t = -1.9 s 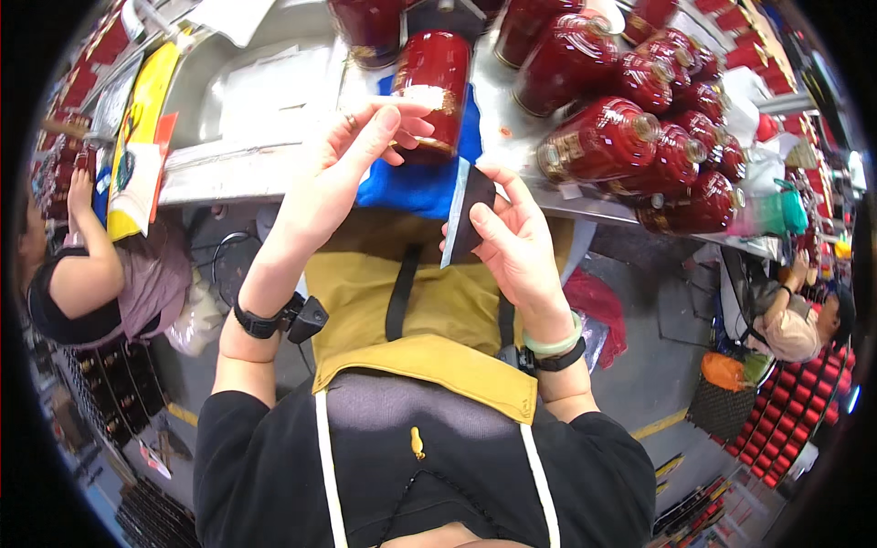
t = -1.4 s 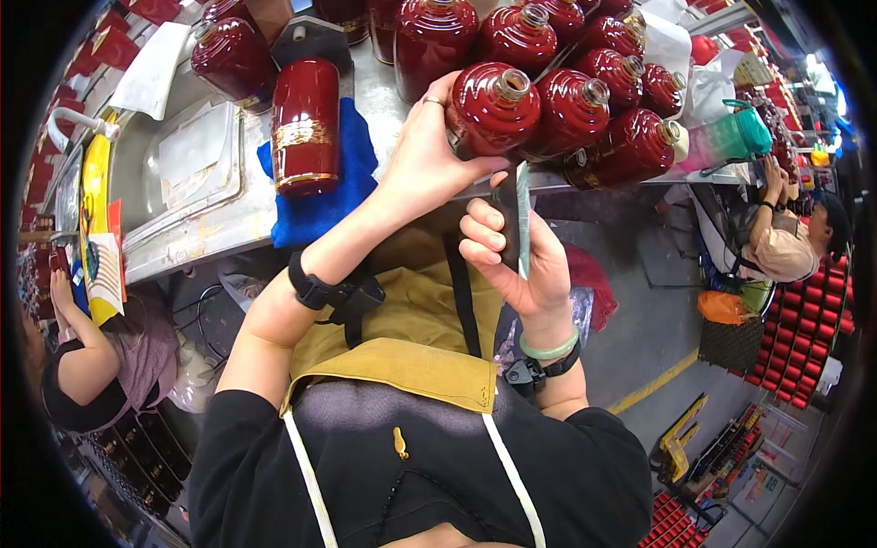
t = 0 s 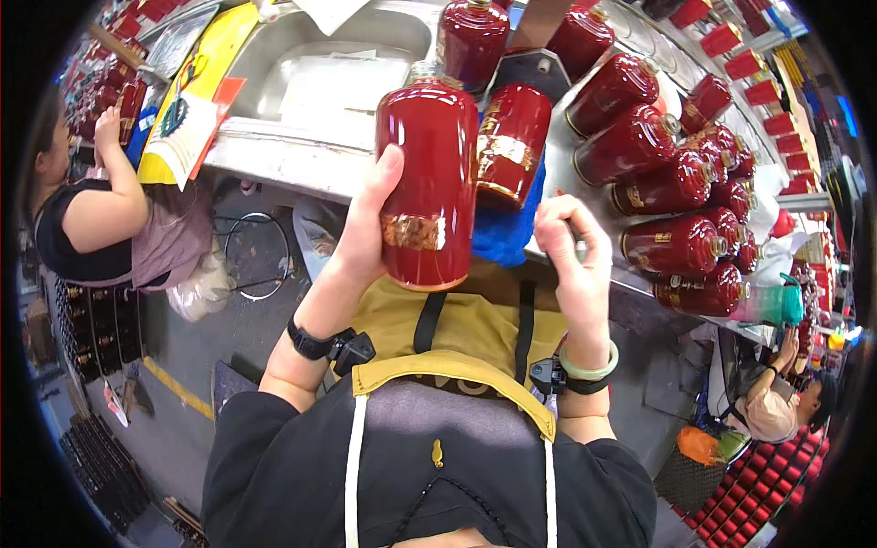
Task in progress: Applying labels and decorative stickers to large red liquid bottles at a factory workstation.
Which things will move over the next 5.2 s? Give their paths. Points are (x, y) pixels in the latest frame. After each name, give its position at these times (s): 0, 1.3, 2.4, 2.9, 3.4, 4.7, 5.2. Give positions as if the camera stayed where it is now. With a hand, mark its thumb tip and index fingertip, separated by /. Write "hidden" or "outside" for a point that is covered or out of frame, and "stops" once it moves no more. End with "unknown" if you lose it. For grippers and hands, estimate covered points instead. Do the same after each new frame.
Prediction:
black scraper with pale blue edge: (578, 247) (618, 254) (540, 228) (530, 224) (531, 220) (543, 226) (538, 228)
red bottle with gold lettering: (513, 144) (629, 206) stops
red bottle with gold lettering: (426, 181) (510, 148) (517, 140) (520, 137) stops
left hand: (385, 147)/(441, 147) (545, 137)/(501, 98) (437, 81)/(508, 76) unknown
right hand: (531, 227)/(537, 219) (590, 232)/(633, 226) (508, 215)/(546, 169) (497, 216)/(530, 158) (501, 214)/(523, 167) (504, 214)/(545, 159) (504, 218)/(541, 159)

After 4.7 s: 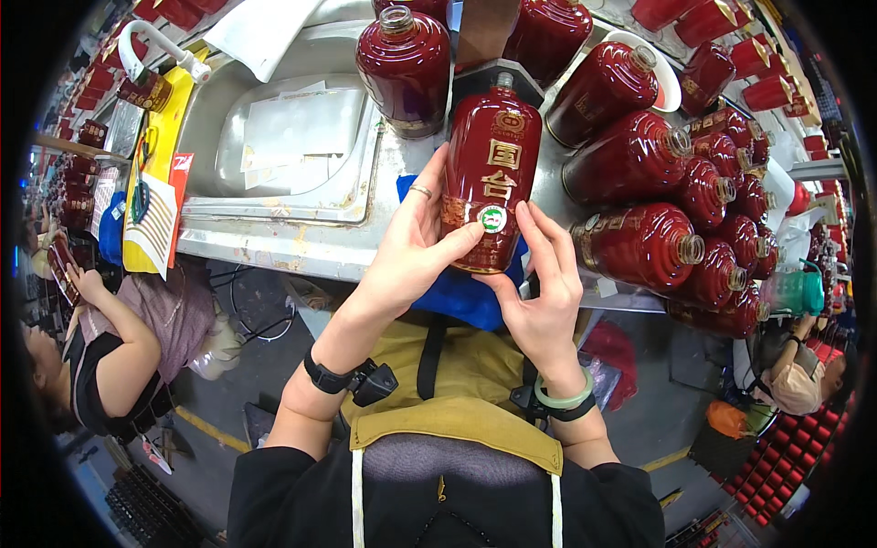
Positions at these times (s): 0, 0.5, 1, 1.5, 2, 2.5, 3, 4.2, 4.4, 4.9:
black scraper with pale blue edge: (529, 285) (524, 289) (513, 291) (506, 291) (518, 291) (535, 291) (540, 298) hidden hidden hidden
left hand: (483, 226)/(446, 148) (488, 178)/(464, 129) (487, 176)/(467, 131) (469, 183)/(444, 141) (471, 270)/(434, 174) (477, 259)/(437, 172) (458, 253)/(416, 173) (459, 253)/(443, 184) (466, 255)/(442, 176) (469, 260)/(433, 181)
right hand: (485, 272)/(522, 205) (486, 275)/(517, 207) (479, 277)/(509, 206) (477, 276)/(507, 205) (487, 276)/(522, 207) (497, 283)/(536, 220) (504, 279)/(532, 227) (530, 280)/(522, 257) (551, 276)/(535, 253) (531, 265)/(546, 223)

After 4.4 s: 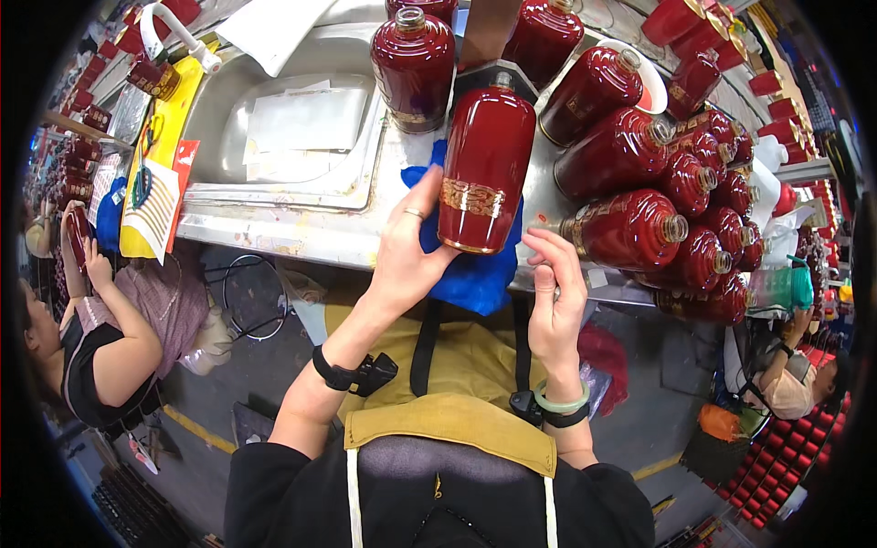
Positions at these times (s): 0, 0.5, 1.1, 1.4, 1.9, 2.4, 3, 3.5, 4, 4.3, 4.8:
red bottle with gold lettering: (486, 169) (484, 168) (497, 150) (499, 164) (497, 169) (492, 172) (482, 170) stops
large white sheet of gold decals: (306, 123) (306, 123) (306, 123) (306, 123) (306, 123) (306, 123) (301, 126) (328, 111) (321, 108) (323, 60) (278, 111)
left hand: (462, 243)/(442, 166) (465, 247)/(435, 168) (501, 197)/(448, 126) (500, 195)/(458, 126) (383, 174)/(379, 127) (337, 161)/(335, 138) (334, 123)/(341, 119) (293, 78)/(300, 69) (275, 73)/(273, 63) (254, 85)/(251, 73) (221, 81)/(215, 68)
right hand: (544, 260)/(529, 239) (525, 251)/(539, 213) (476, 259)/(535, 181) (484, 243)/(531, 169) (491, 246)/(536, 174) (490, 251)/(536, 180) (479, 267)/(530, 181) (478, 262)/(529, 175) (325, 197)/(348, 112) (280, 141)/(330, 44) (316, 105)/(318, 83)

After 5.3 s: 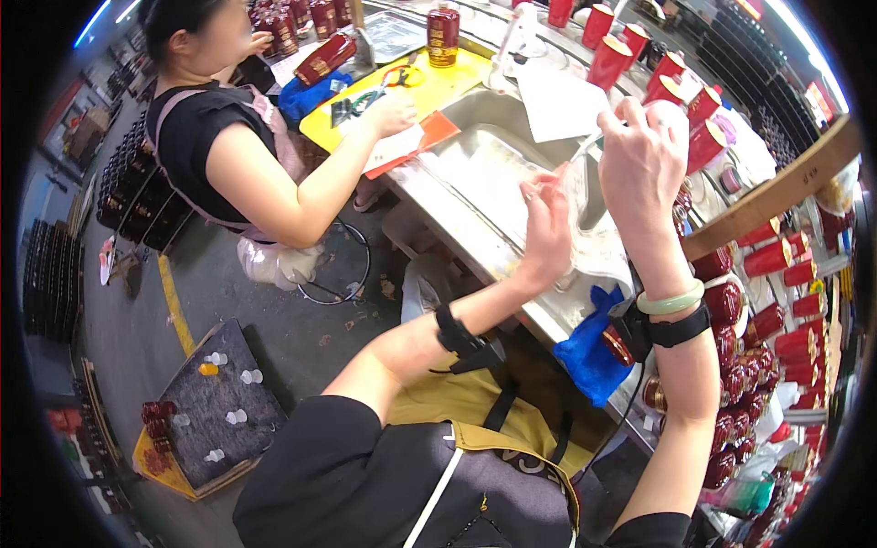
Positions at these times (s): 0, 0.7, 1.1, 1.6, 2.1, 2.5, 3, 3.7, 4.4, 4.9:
black scraper with pale blue edge: hidden hidden (546, 310) (565, 323) (595, 386) (618, 406) (636, 367) (635, 385) stops
large white sheet of gold decals: (586, 226) (501, 235) (516, 235) (511, 253) stops
scissors with yellow and red handles: (404, 74) (404, 74) (404, 74) (404, 74) (410, 72) (414, 75) (500, 184) (602, 310) (608, 372) (597, 371)
left hand: (558, 194)/(553, 178) (503, 237)/(501, 221) (454, 216)/(456, 204) (448, 158)/(433, 136) (412, 83)/(402, 80) (418, 73)/(415, 81) (502, 235)/(497, 193) (566, 305)/(579, 302) (551, 248)/(557, 236) (554, 251)/(556, 238)
right hand: (613, 139)/(610, 133) (521, 252)/(510, 226) (534, 314)/(547, 299) (547, 315)/(557, 309) (584, 362)/(586, 359) (613, 381)/(615, 388) (635, 369)/(646, 357) (560, 340)/(578, 310) (560, 398)/(580, 372) (551, 391)/(569, 377)

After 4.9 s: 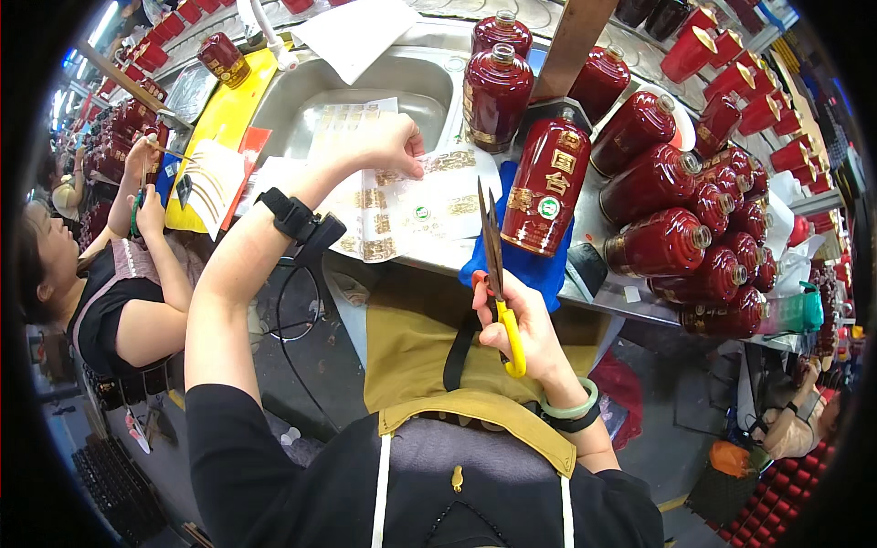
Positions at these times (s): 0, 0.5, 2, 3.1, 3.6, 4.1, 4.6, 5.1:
scissors with yellow and red handles: (499, 293) (489, 295) (463, 303) (470, 272) (464, 273) (463, 276) (468, 277) (471, 279)
clear decal with round green logo: (422, 200) (417, 186) (413, 167) (433, 180) (425, 183) stops
left hand: (416, 177)/(413, 162) (413, 152)/(414, 146) (384, 164)/(388, 153) (420, 198)/(425, 179) (419, 203)/(419, 184) (416, 206)/(412, 182) (421, 210)/(423, 183) (419, 210)/(423, 180)
right hand: (461, 338)/(482, 308) (455, 337)/(476, 310) (448, 339)/(448, 315) (451, 303)/(458, 289) (451, 308)/(453, 292) (459, 307)/(446, 297) (461, 304)/(452, 306) (461, 312)/(457, 309)

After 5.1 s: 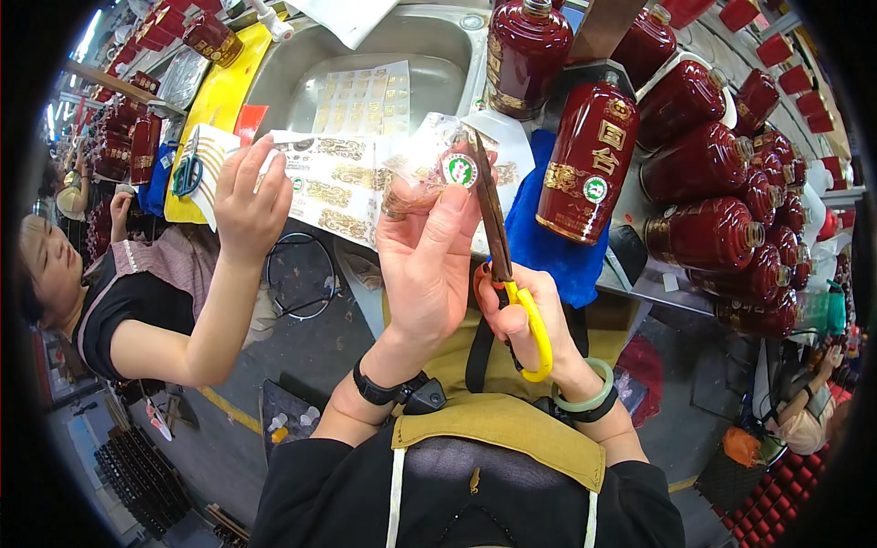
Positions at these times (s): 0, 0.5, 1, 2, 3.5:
clear decal with round green logo: (443, 164) (444, 165) (440, 165) (433, 166) (422, 174)
left hand: (442, 195)/(446, 157) (446, 197)/(437, 173) (443, 193)/(440, 166) (444, 185)/(424, 164) (440, 193)/(424, 134)
right hand: (495, 322)/(486, 304) (499, 317)/(488, 310) (489, 312)/(486, 308) (510, 324)/(488, 315) (510, 328)/(498, 326)

